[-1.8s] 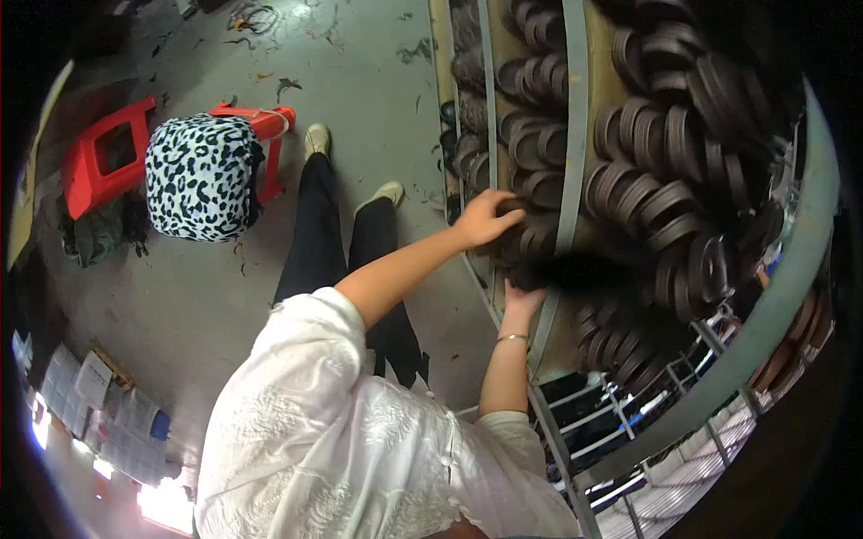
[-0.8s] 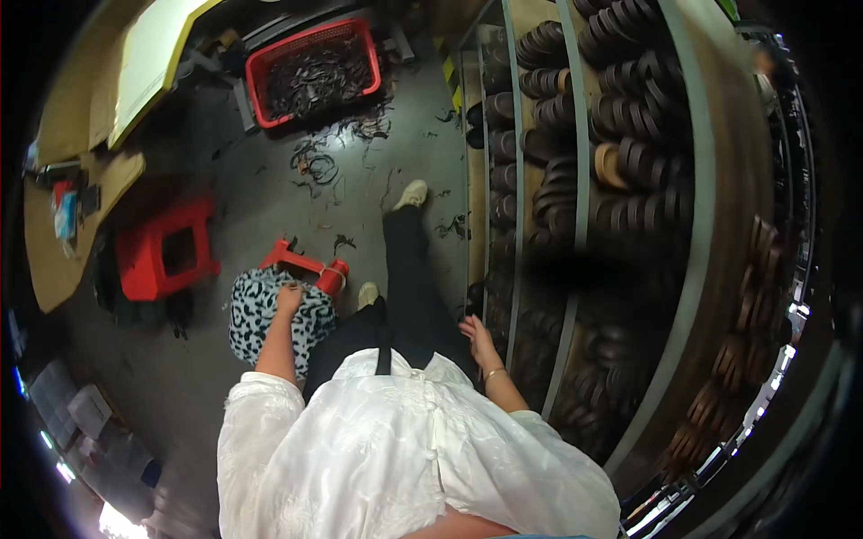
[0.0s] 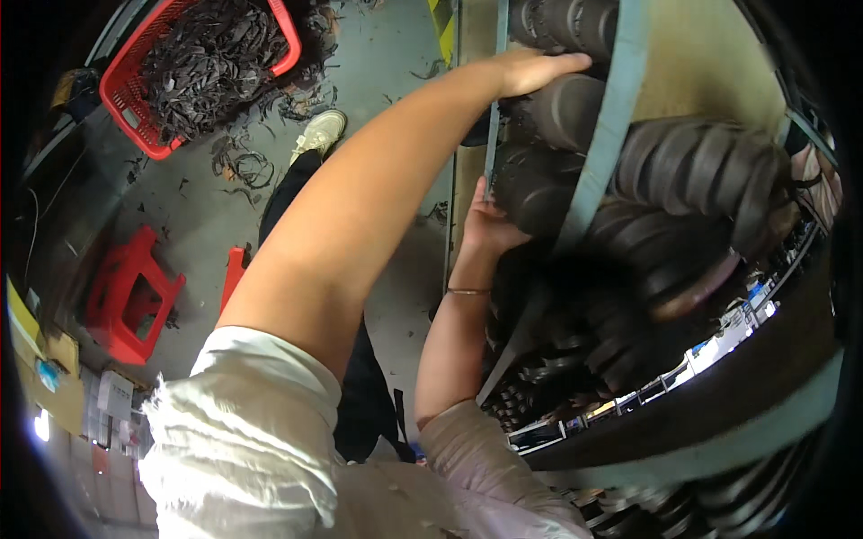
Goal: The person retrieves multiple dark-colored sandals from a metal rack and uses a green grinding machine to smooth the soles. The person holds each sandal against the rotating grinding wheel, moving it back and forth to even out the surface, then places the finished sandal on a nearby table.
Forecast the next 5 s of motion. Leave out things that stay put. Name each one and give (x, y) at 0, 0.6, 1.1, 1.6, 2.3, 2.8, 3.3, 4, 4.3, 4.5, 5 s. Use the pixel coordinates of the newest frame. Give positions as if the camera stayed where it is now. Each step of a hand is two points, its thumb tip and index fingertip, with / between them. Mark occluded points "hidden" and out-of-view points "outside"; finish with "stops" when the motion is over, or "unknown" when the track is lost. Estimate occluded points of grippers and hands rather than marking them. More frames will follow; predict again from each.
stack of dark brown soles: (550, 151) (562, 175) (510, 172) (476, 177) (182, 294) hidden hidden hidden hidden hidden hidden
stack of dark brown soles: (560, 24) (560, 24) (560, 24) (560, 24) (560, 24) (560, 24) (560, 24) (550, 176) (550, 203) stops
left hand: (587, 65)/(556, 66) (609, 109)/(566, 78) (591, 108)/(559, 71) (428, 182)/(427, 107) (185, 377)/(164, 324) unknown
right hand: (546, 211)/(532, 180) (554, 214)/(545, 188) (506, 220)/(503, 194) (484, 220)/(478, 202) (257, 309)/(264, 281) unknown

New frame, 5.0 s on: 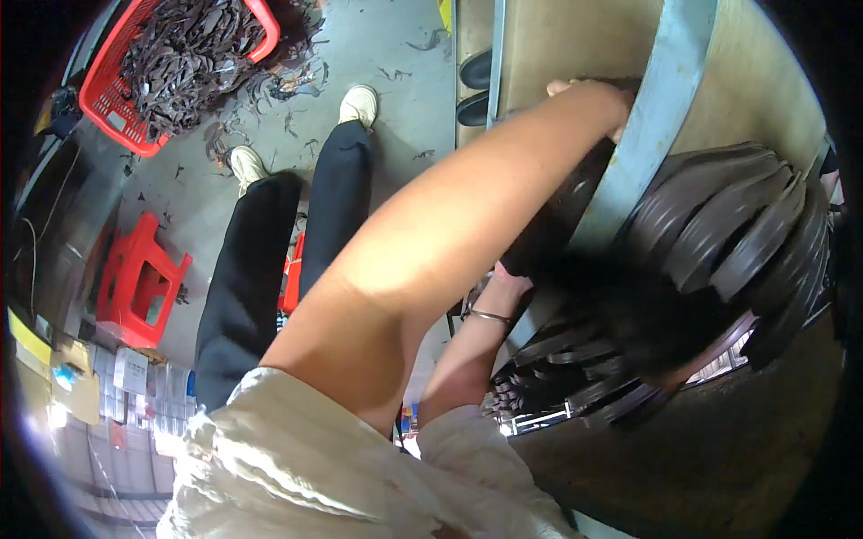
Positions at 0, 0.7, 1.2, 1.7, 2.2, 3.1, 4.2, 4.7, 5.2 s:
stack of dark brown soles: (560, 209) (364, 234) (111, 371) hidden hidden hidden hidden hidden hidden
stack of dark brown soles: hidden hidden hidden hidden (510, 267) (516, 277) (88, 418) hidden hidden
left hand: (638, 167)/(605, 87) (323, 254)/(343, 157) (131, 434)/(108, 358) unknown

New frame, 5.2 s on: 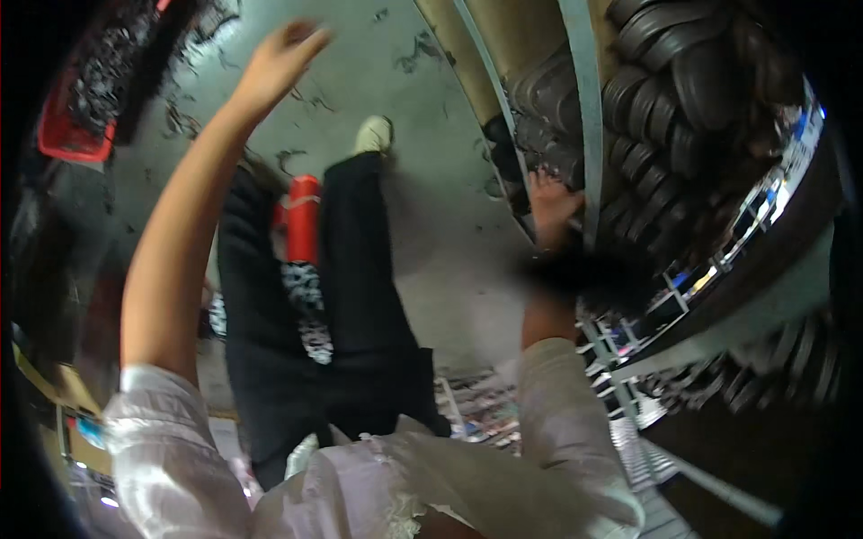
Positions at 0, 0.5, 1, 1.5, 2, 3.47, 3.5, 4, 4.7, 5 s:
stack of dark brown soles: (546, 108) (571, 126) (503, 117) (343, 155) hidden hidden hidden hidden hidden hidden
single dark brown sole: hidden hidden hidden (479, 11) (479, 11) (524, 160) (531, 161) (590, 169) (518, 195) (338, 264)
stack of dark brown soles: hidden hidden hidden hidden hidden (568, 200) (568, 200) (577, 201) (516, 221) (436, 205)
left hand: (326, 35)/(313, 27) (604, 66)/(569, 38) (450, 135)/(436, 77) (265, 270)/(234, 192) unknown
right hand: (583, 180)/(562, 158) (601, 158)/(578, 134) (526, 180)/(510, 162) (414, 193)/(414, 188) unknown

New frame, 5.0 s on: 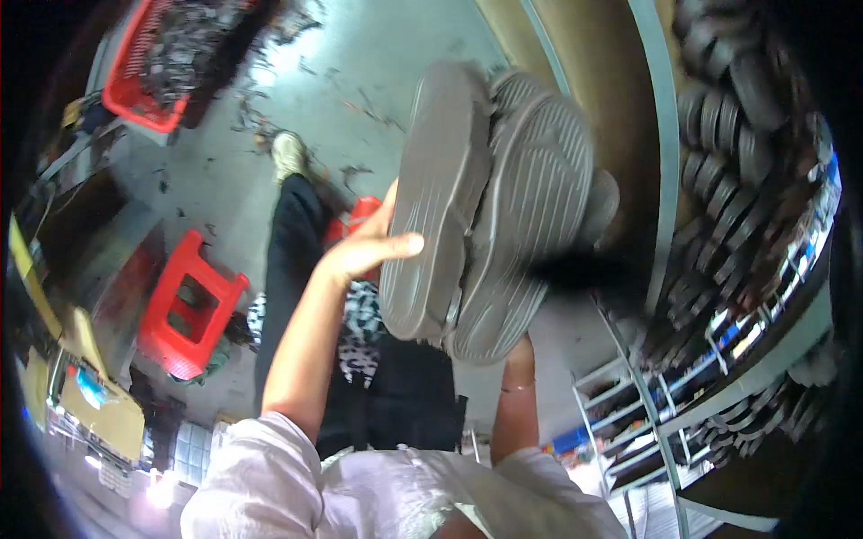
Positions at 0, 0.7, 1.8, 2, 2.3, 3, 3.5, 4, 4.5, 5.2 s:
small stack of dark brown soles: hidden hidden hidden hidden (618, 282) (620, 293) (421, 234) hidden hidden hidden

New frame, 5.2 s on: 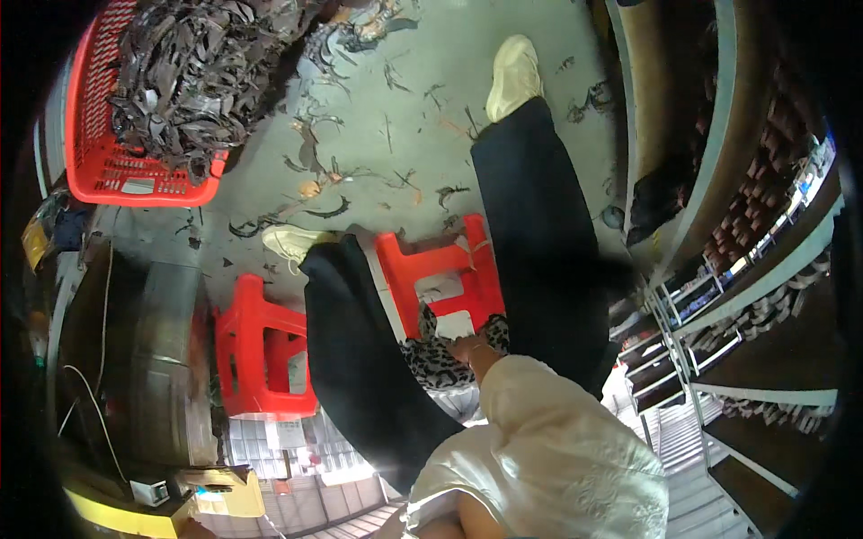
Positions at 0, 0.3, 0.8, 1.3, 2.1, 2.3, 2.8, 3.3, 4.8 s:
red stool with leopard-print cushion: (448, 330) (439, 317) (314, 254) (275, 514) stops
left hand: (149, 530)/(141, 512) (150, 521)/(141, 502) (145, 455)/(165, 483) (144, 493)/(155, 461) (139, 497)/(144, 450) (144, 497)/(145, 451) (151, 501)/(146, 454) unknown
right hand: (447, 344)/(460, 339) (435, 336)/(452, 329) (265, 202)/(287, 183) (239, 14)/(251, 17) unknown

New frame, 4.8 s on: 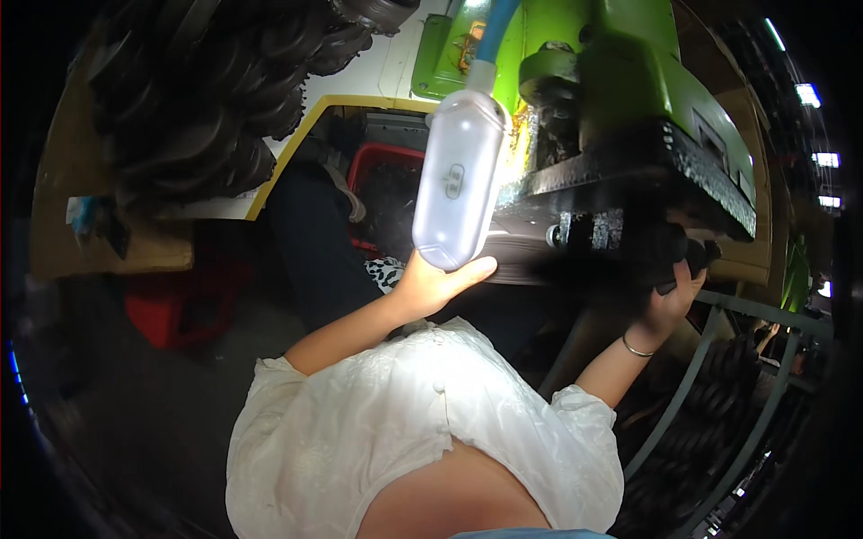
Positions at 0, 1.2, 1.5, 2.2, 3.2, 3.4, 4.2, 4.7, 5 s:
single dark brown sole: (546, 256) (503, 246) (484, 242) (423, 262) (494, 276) (518, 275) (516, 284) (504, 277) (532, 279)
left hand: (487, 268)/(486, 243) (414, 246)/(411, 225) (387, 245)/(385, 220) (330, 285)/(329, 270) (480, 244)/(472, 241) (490, 248)/(488, 229) (505, 245)/(502, 224) (469, 248)/(472, 227) (508, 286)/(503, 265)
right hand: (674, 262)/(691, 236) (630, 261)/(642, 235) (604, 267)/(613, 235) (505, 246)/(521, 214) (505, 337)/(506, 314) (546, 331)/(547, 305) (523, 324)/(521, 300) (532, 339)/(531, 316) (553, 302)/(546, 251)

